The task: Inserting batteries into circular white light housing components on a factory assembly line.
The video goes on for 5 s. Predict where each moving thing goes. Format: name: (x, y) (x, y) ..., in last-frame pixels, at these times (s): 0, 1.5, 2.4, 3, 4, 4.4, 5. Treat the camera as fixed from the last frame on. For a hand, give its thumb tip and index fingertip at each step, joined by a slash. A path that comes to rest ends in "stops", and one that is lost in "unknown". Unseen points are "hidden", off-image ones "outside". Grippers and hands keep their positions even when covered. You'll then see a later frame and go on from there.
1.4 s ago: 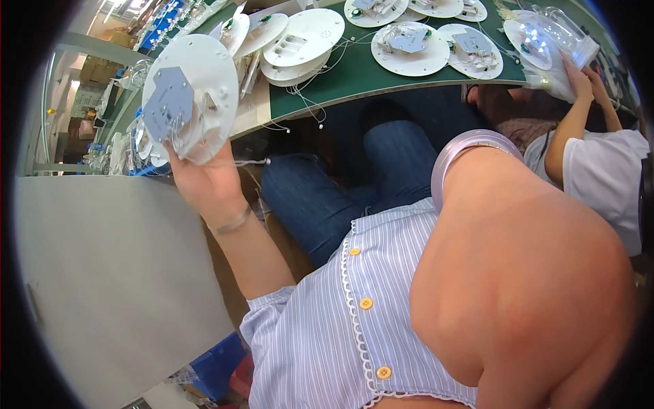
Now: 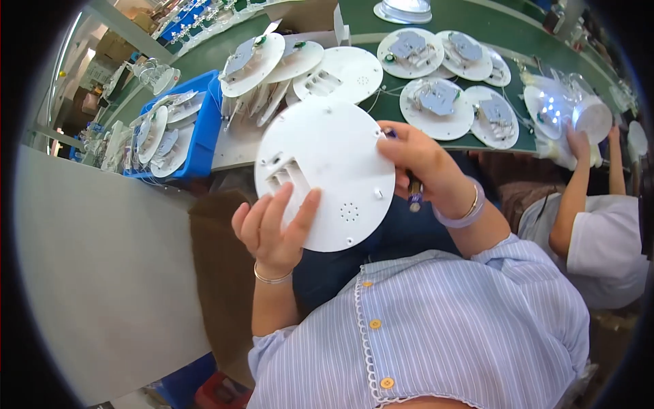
white round light base: (325, 174) (353, 183) (346, 180) (350, 180) (330, 178) (336, 180) (339, 179)
blue and gold battery: hidden (356, 172) (344, 190) (336, 204) (342, 211) stops
blue and gold battery: (415, 194) (371, 193) hidden hidden hidden hidden (391, 216)
blue and gold battery: (389, 134) (371, 169) (361, 189) (353, 204) (366, 214) (357, 213) (390, 186)
left hand: (304, 203)/(313, 193) (337, 195)/(332, 180) (316, 191)/(323, 179) (311, 202)/(331, 182) (306, 203)/(329, 183) (315, 204)/(335, 188) (347, 207)/(339, 191)
right hand: (381, 138)/(359, 146) (358, 175)/(355, 170) (425, 273)/(372, 314) (342, 213)/(345, 197) (362, 218)/(355, 205) (367, 218)/(352, 203) (370, 194)/(375, 196)

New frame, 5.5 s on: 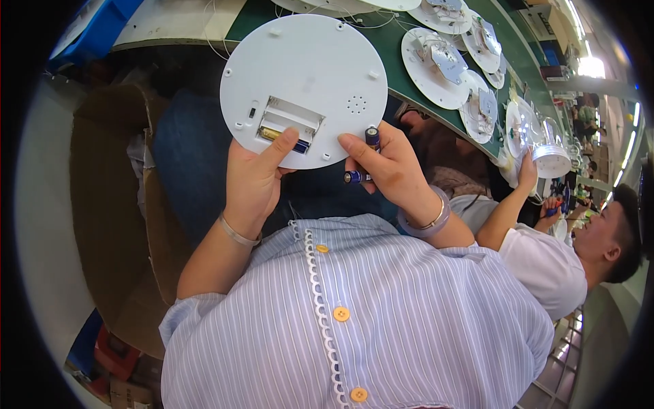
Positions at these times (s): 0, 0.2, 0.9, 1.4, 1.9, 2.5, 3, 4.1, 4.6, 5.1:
white round light base: (304, 92) (288, 94) (329, 125) (327, 131) (305, 116) (300, 111) (295, 114) (301, 96) (147, 224) (57, 245)
blue and gold battery: (284, 139) (270, 136) (310, 160) (302, 159) (293, 158) (292, 156) (292, 157) (286, 153) hidden hidden
blue and gold battery: (357, 177) (378, 176) hidden hidden (295, 143) (295, 141) (292, 142) (288, 135) hidden hidden
blue and gold battery: (372, 138) (384, 136) (352, 138) (318, 151) (401, 111) (364, 113) (315, 135) (291, 118) hidden hidden
left hand: (292, 129)/(286, 108) (278, 127)/(274, 107) (331, 175)/(312, 126) (327, 171)/(312, 127) (278, 126)/(280, 110) (295, 142)/(290, 122) (290, 144)/(289, 124) (278, 143)/(277, 107) (142, 213)/(182, 149) (82, 273)/(84, 185)
right hand: (346, 137)/(343, 141) (366, 136)/(357, 154) (325, 141)/(326, 132) (309, 149)/(308, 137) (381, 107)/(383, 93) (365, 126)/(358, 104) (328, 151)/(336, 134) (377, 91)/(358, 57) (323, 234)/(302, 234) (330, 183)/(314, 185)

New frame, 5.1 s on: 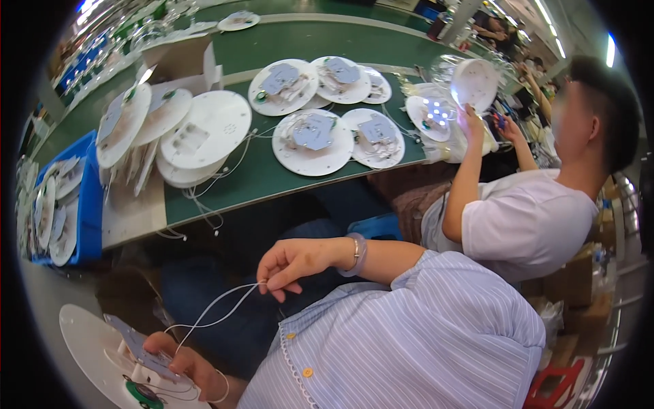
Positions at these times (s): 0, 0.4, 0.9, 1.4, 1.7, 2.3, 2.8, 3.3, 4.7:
white round light base: (128, 363) (137, 350) (165, 300) (210, 237) (315, 104) (335, 97) stops
white round light base: (124, 125) (124, 125) (124, 125) (124, 125) (124, 125) (124, 125) (82, 132) (153, 259) (179, 229)
blue and gold battery: hidden hidden hidden (235, 288) (306, 159) hidden hidden hidden hidden
blue and gold battery: hidden hidden hidden (229, 276) (309, 148) hidden hidden hidden hidden
blue and gold battery: hidden hidden hidden (222, 262) (313, 136) hidden hidden hidden hidden
left hand: (146, 386)/(132, 341) (177, 359)/(153, 359) (193, 345)/(158, 330) (224, 296)/(198, 263) (223, 265)/(206, 208) (119, 143)/(140, 145) (89, 169)/(108, 166) (164, 302)/(150, 281) (184, 262)/(185, 251)
right hand: (271, 289)/(266, 294) (243, 313)/(233, 310) (223, 325)/(216, 321) (270, 232)/(243, 218) (363, 138)/(354, 116) (358, 129)/(340, 102) (297, 123)/(287, 106) (167, 87)/(167, 79) (170, 69)/(181, 61)

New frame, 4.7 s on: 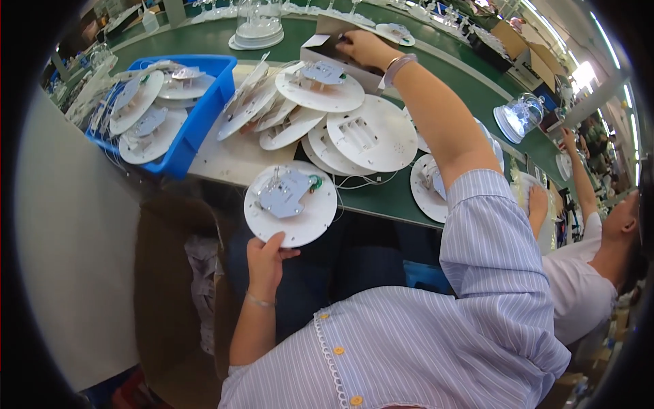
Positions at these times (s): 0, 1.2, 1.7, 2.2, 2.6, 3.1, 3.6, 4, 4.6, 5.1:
white round light base: (290, 203) (297, 252) (303, 223) (328, 244) (326, 247) (313, 237) (320, 247) (313, 249) stops
blue and gold battery: hidden hidden (389, 231) (366, 238) (347, 244) (323, 251) (314, 249) (311, 249) (307, 251) (315, 253)
blue and gold battery: hidden (351, 286) (386, 197) (310, 229) (326, 231) (351, 260) (349, 255) (344, 242) (331, 243) (327, 233)
left hand: (278, 235)/(283, 225) (275, 267)/(278, 241) (266, 246)/(261, 233) (319, 263)/(313, 239) (317, 261)/(318, 244) (306, 259)/(307, 238) (304, 259)/(309, 243) (307, 264)/(310, 247) stops
right hand: (334, 48)/(344, 47) (348, 275)/(329, 258) (358, 201)/(353, 202) (300, 225)/(299, 218) (312, 244)/(311, 229) (330, 266)/(325, 250) (329, 265)/(323, 254) (327, 264)/(329, 248) (322, 268)/(325, 247) (316, 246)/(320, 240)

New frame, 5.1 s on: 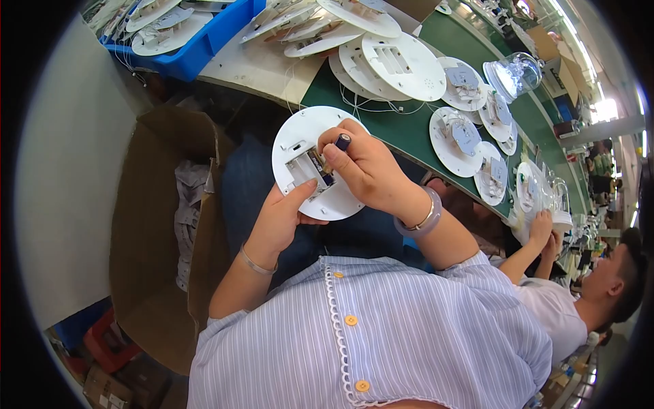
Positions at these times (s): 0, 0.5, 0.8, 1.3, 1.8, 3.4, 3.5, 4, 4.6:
white round light base: (321, 164) (323, 159) (320, 165) (303, 152) (308, 146) (265, 132) (276, 143) (250, 167) (132, 241)
blue and gold battery: (321, 169) (310, 165) (304, 162) (293, 159) (304, 148) (247, 147) (238, 171) (205, 215) hidden
blue and gold battery: hidden hidden (300, 175) (284, 167) (297, 163) (239, 162) (231, 186) (200, 227) hidden
blue and gold battery: (342, 142) (353, 142) (360, 142) (372, 141) (313, 156) (230, 176) (223, 197) hidden hidden
left hand: (310, 180)/(314, 166) (292, 164)/(309, 157) (281, 162)/(299, 151) (267, 148)/(279, 135) (260, 156)/(292, 139) (251, 189)/(242, 147) (237, 220)/(230, 159) (150, 259)/(187, 181) (126, 335)/(94, 232)
right hand: (328, 153)/(332, 150) (313, 174)/(309, 150) (305, 190)/(295, 169) (347, 144)/(344, 136) (316, 166)/(315, 146) (363, 149)/(386, 100) (333, 173)/(317, 107) (298, 253)/(292, 249) (278, 238)/(257, 238)

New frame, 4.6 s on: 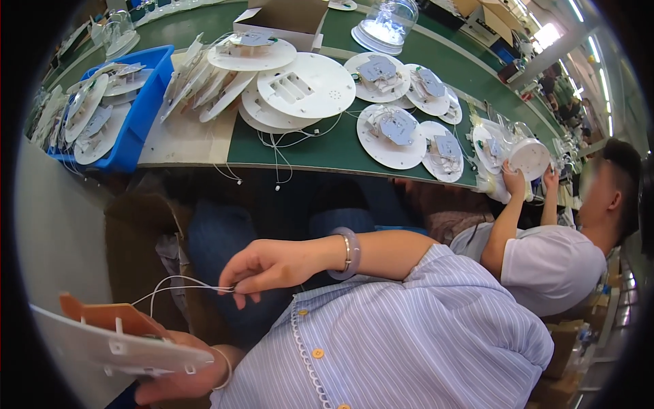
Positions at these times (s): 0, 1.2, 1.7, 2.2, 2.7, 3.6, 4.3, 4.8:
white round light base: (123, 337) (288, 168) (447, 83) (433, 97) stops
white round light base: (251, 53) (251, 53) (251, 53) (251, 53) (225, 32) (206, 202) (213, 199) hidden
left hand: (146, 407)/(97, 336) (265, 244)/(269, 204) (283, 226)/(291, 204) (258, 217)/(266, 199) (228, 216)/(229, 194) (185, 228)/(188, 203) (197, 220)/(200, 200) unknown
right hand: (238, 297)/(224, 302) (355, 182)/(342, 145) (457, 106)/(455, 87) (349, 89)/(356, 64) (238, 45)/(226, 30) (267, 21)/(268, 19) (281, 40)/(282, 37) (281, 41)/(278, 38)

